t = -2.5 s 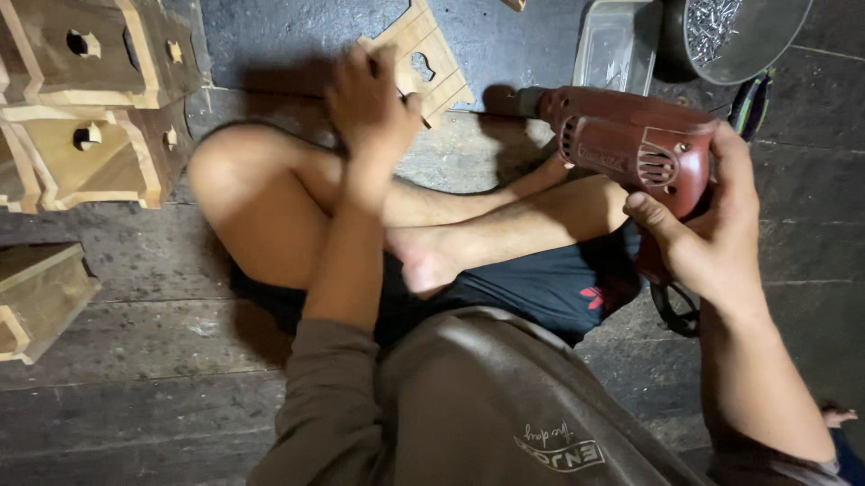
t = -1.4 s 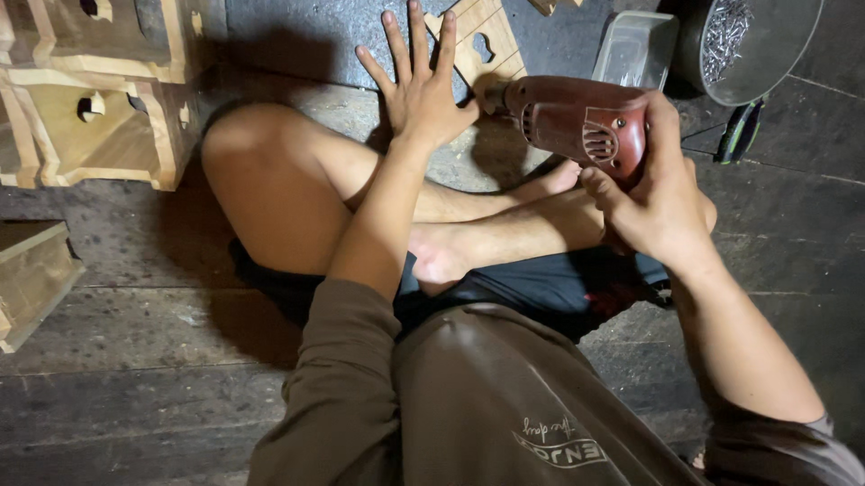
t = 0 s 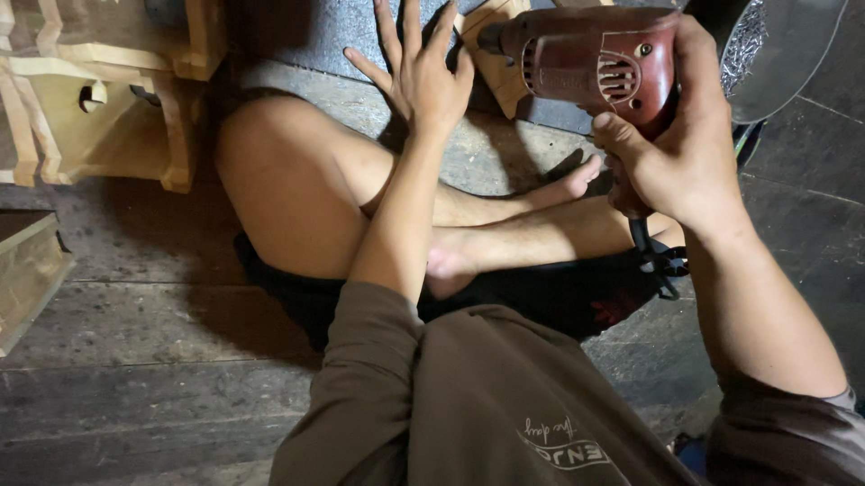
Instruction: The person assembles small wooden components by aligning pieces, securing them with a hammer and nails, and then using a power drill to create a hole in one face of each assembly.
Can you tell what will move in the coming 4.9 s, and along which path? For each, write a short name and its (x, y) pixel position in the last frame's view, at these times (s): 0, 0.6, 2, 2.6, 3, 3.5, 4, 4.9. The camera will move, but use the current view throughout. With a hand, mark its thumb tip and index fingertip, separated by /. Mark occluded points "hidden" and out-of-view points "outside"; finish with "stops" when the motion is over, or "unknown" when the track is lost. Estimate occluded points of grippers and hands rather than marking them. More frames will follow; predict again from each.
red power drill: (601, 68) (581, 71) (599, 118) (590, 120) (751, 190) (794, 322) (659, 300) (733, 330)
wooden panel with keyhole cutout: (497, 47) (494, 54) (501, 85) (486, 61) (505, 45) (502, 48) outside (574, 13)
three-sided wooden assembly: outside outside outside outside outside outside (668, 0) (580, 55)
left hand: (462, 58)/(456, 7) (468, 53)/(457, 9) (479, 74)/(458, 37) (485, 103)/(455, 20) (497, 103)/(456, 4) (487, 82)/(539, 48) (617, 16)/outside (558, 74)/outside
right hand: (604, 118)/(645, 26) (595, 123)/(635, 34) (613, 153)/(653, 94) (594, 159)/(631, 57) (704, 215)/(782, 132) (752, 334)/(770, 311) (635, 311)/(632, 302) (622, 92)/(616, 94)

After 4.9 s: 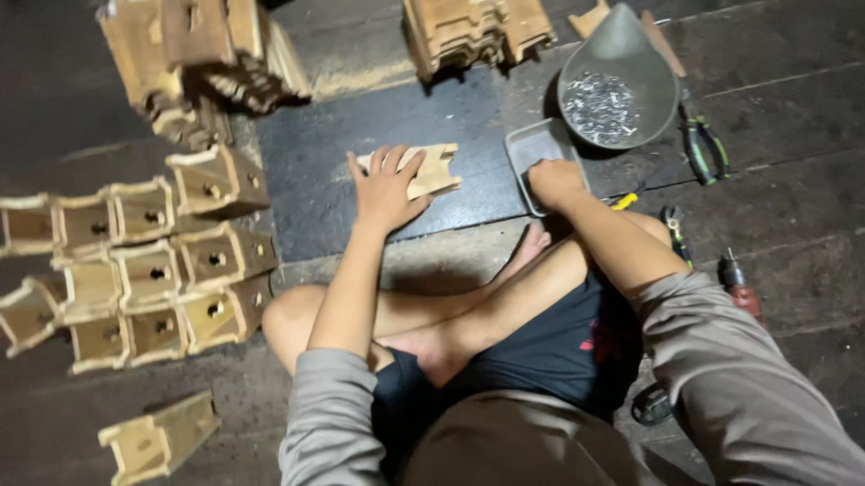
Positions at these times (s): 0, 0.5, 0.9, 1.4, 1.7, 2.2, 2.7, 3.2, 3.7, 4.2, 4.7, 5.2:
claw hammer with red and black handle: hidden hidden hidden hidden hidden hidden hidden (659, 425) (635, 255) (460, 194) (492, 201) (467, 204)
left hand: (426, 199)/(422, 156) (433, 200)/(436, 157) (428, 199)/(433, 157) (427, 199)/(431, 159) (432, 195)/(427, 172) (431, 200)/(420, 175) stops
right hand: (541, 181)/(541, 184) (521, 163)/(511, 160) (453, 178)/(445, 165) (439, 186)/(437, 186) (447, 188)/(438, 175) (652, 328)/(661, 313) (635, 343)/(638, 342) (670, 366)/(674, 357) (605, 269)/(638, 234) (465, 213)/(456, 192) (490, 225)/(498, 206) (466, 225)/(467, 200)

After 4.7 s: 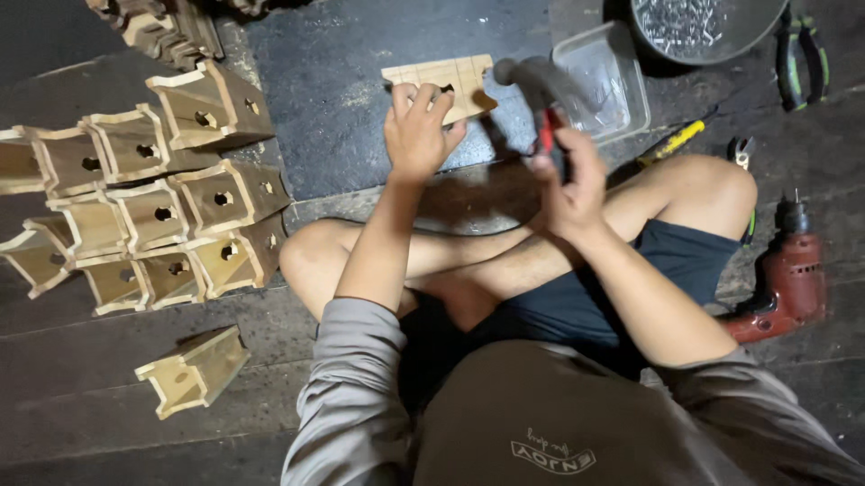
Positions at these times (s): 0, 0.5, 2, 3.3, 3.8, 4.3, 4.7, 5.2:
wooden panel with keyhole cutout: (443, 89) (442, 85) (440, 89) (461, 115) (464, 106) (464, 107) (465, 103) (473, 100)
three-sided wooden assembly: (461, 111) (456, 110) (457, 109) (457, 144) (464, 142) (465, 145) (465, 142) (472, 138)
claw hammer with red and black handle: (546, 128) (510, 130) (520, 137) (513, 194) stops
left hand: (461, 122)/(450, 102) (465, 125)/(453, 99) (459, 128)/(451, 104) (430, 115)/(405, 111) (428, 100)/(424, 108) (420, 98)/(423, 110) (422, 99)/(424, 109) (432, 78)/(429, 105)
right hand: (545, 161)/(555, 136) (510, 157)/(513, 126) (520, 159)/(524, 140) (504, 163)/(496, 132) (497, 152)/(502, 148) (492, 155)/(496, 156) (498, 153)/(502, 150) (495, 152)/(505, 152)

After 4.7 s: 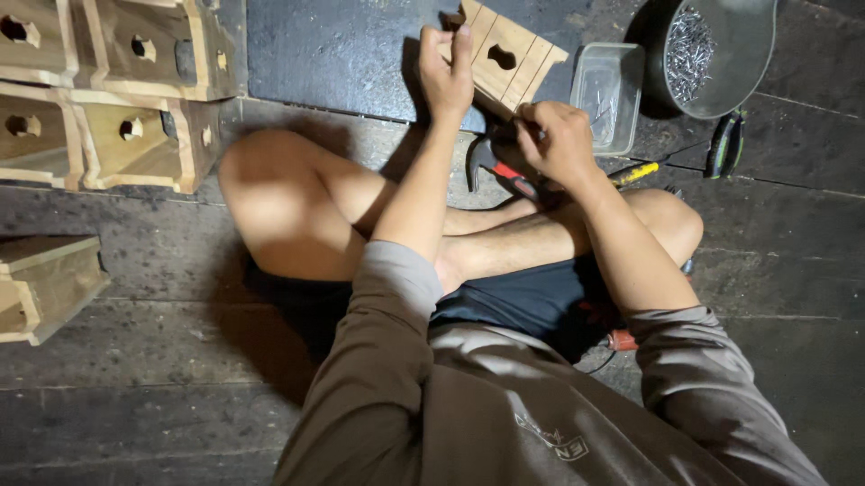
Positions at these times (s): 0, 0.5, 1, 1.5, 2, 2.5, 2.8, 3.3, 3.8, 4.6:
claw hammer with red and black handle: (504, 170) (504, 170) (504, 170) (504, 170) (504, 170) (504, 170) (504, 170) (504, 170) (509, 172) (570, 144)
left hand: (464, 32)/(454, 45) (474, 13)/(456, 44) (473, 10)/(451, 43) (471, 14)/(452, 45) (470, 16)/(453, 47) (471, 15)/(454, 45) (472, 15)/(456, 45) (475, 14)/(457, 48) (475, 14)/(461, 46) (466, 13)/(451, 44)
right hand: (522, 124)/(529, 122) (519, 122)/(529, 125) (584, 146)/(611, 132) (609, 113)/(617, 118) (528, 95)/(527, 99) (543, 94)/(545, 101) (531, 97)/(521, 98) (534, 102)/(520, 96) (533, 162)/(551, 152) (586, 165)/(588, 131)

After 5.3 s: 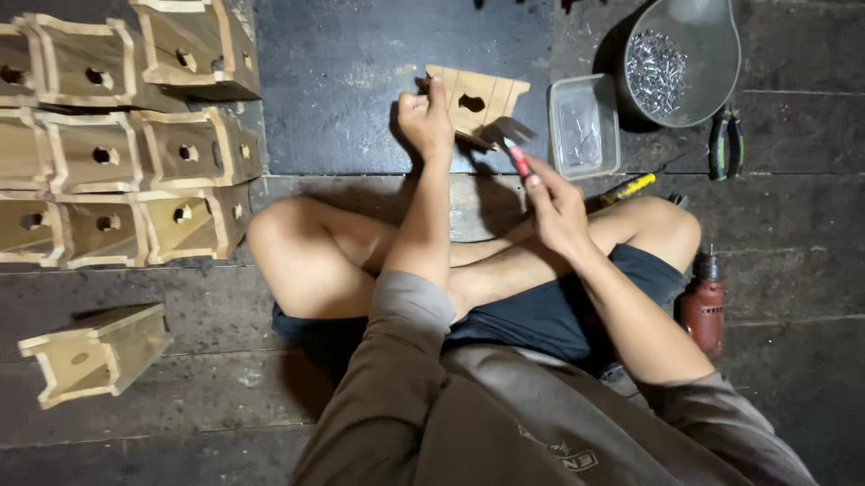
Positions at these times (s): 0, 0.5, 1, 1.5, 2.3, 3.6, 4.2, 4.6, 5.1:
wooden panel with keyhole cutout: (473, 103) (470, 106) (472, 103) (476, 102) (469, 107) (482, 116) stops
three-sided wooden assembly: (468, 135) (465, 137) (466, 136) (470, 134) (452, 135) (463, 147) (458, 144) (450, 143) (448, 146)
claw hammer with red and black handle: (519, 161) (543, 152) (519, 158) (520, 166) (655, 194) hidden hidden hidden hidden
left hand: (435, 79)/(430, 102) (433, 84)/(428, 106) (435, 81)/(430, 101) (438, 80)/(434, 101) (446, 69)/(430, 88) (471, 174)/(466, 105) (464, 168)/(461, 95) (461, 169)/(449, 92) (458, 168)/(452, 97)
right hand: (532, 177)/(525, 155) (557, 176)/(551, 152) (532, 177)/(523, 157) (531, 180)/(522, 160) (659, 215)/(660, 190) (568, 152)/(573, 148) (567, 129)/(564, 125) (493, 151)/(476, 150) (490, 158)/(473, 139)

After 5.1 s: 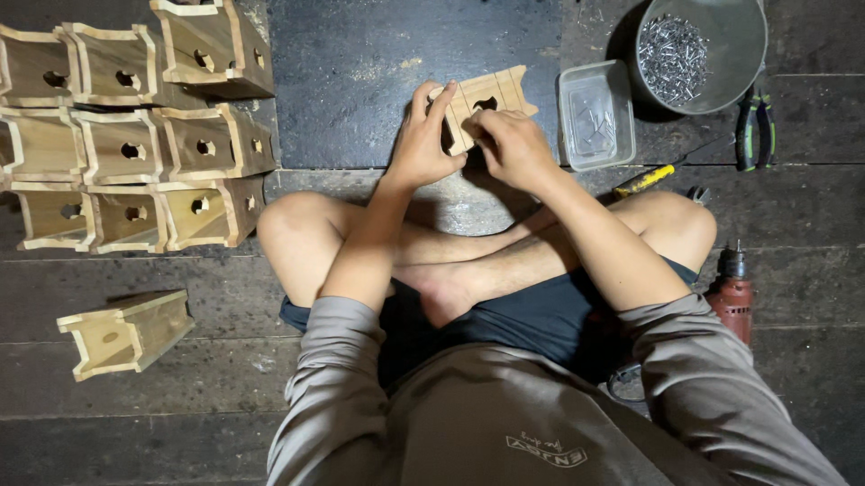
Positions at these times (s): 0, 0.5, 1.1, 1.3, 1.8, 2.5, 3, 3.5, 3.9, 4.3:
claw hammer with red and black handle: hidden hidden hidden hidden (683, 280) (521, 156) (552, 163) (530, 151) (549, 159) (525, 159)
left hand: (461, 157)/(453, 85) (465, 158)/(439, 73) (467, 151)/(440, 83) (466, 149)/(440, 81) (469, 150)/(441, 86) (467, 159)/(437, 87) stops
right hand: (491, 145)/(473, 127) (482, 143)/(474, 139) (612, 163)/(630, 131) (746, 256)/(749, 257) (676, 293)/(681, 288) (516, 185)/(521, 149) (539, 188)/(552, 151) (521, 176)/(534, 145) (528, 177)/(537, 150) (518, 184)/(529, 159)

